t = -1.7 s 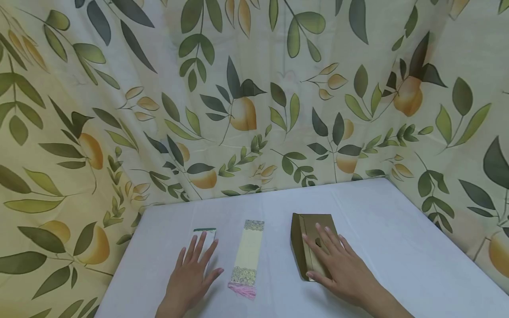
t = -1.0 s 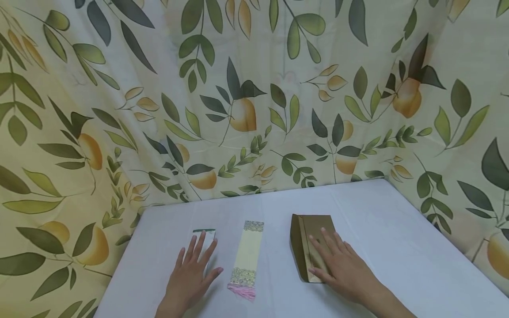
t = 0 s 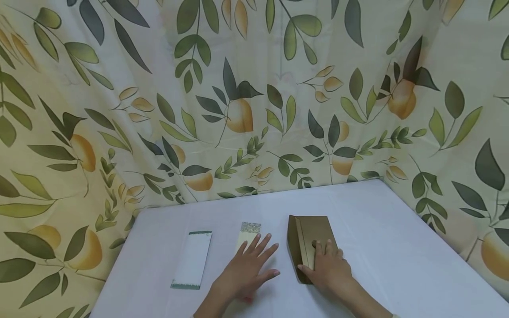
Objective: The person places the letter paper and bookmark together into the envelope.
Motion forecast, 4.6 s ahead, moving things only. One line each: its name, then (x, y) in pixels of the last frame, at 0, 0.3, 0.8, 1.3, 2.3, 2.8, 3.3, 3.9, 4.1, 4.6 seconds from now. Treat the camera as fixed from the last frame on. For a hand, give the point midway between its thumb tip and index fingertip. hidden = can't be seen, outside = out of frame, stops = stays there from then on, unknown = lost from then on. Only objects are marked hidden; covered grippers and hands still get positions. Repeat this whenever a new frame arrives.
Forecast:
left hand: (287, 257) (301, 258) (307, 265) (310, 272) (309, 272) (309, 271) (234, 237) (207, 242) (202, 245) (201, 250)

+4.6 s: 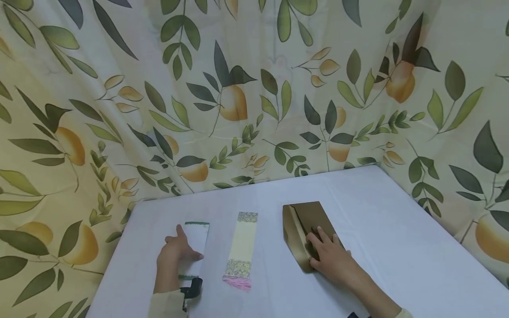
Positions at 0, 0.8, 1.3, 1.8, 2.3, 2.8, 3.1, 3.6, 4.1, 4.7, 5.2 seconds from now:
white letter paper with green borders: (192, 251) (192, 245) (194, 227) (213, 216) (239, 211) (258, 219) (271, 228) (274, 231) (280, 236) (287, 236) (287, 237)
left hand: (199, 242) (195, 228) (200, 221) (217, 212) (243, 209) (262, 217) (274, 226) (278, 230) (283, 234) (290, 237) (292, 239)

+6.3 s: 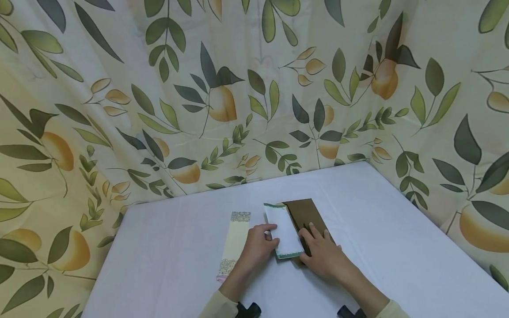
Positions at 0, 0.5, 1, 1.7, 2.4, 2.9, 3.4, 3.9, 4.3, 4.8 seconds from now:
white letter paper with green borders: (283, 231) (286, 232) (287, 231) (291, 232) (293, 231) (294, 230) stops
left hand: (287, 233) (292, 235) (294, 233) (299, 234) (299, 231) (303, 231) (305, 230) (304, 229) (304, 228) (299, 229)

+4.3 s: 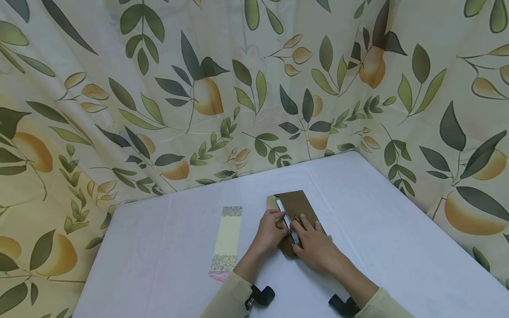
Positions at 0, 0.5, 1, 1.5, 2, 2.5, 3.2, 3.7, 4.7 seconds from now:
left hand: (295, 221) (290, 222) (275, 223) (259, 227) (242, 232) (235, 248) (231, 237) (236, 236) (238, 238)

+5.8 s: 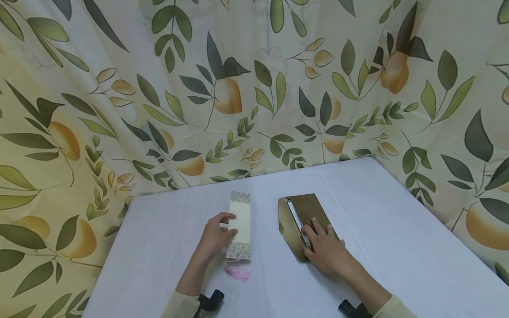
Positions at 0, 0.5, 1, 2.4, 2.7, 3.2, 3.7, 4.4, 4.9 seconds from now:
cream bookmark with pink tassel: (239, 224) (245, 214) (258, 214) (284, 231) (286, 229) (289, 227) stops
left hand: (246, 223) (251, 214) (263, 214) (291, 230) (292, 228) (294, 226) stops

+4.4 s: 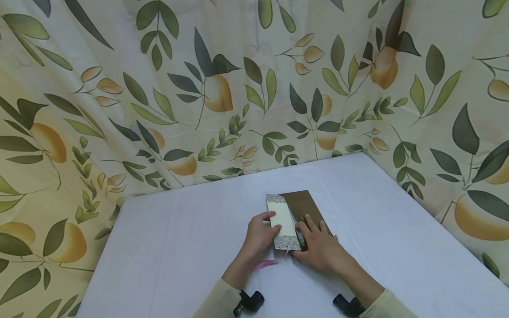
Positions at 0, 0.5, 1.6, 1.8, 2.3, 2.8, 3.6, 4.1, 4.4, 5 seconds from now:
left hand: (288, 219) (288, 220) (291, 221) (291, 221) (290, 227) (289, 227) (289, 227) (288, 227) (287, 227) (294, 236)

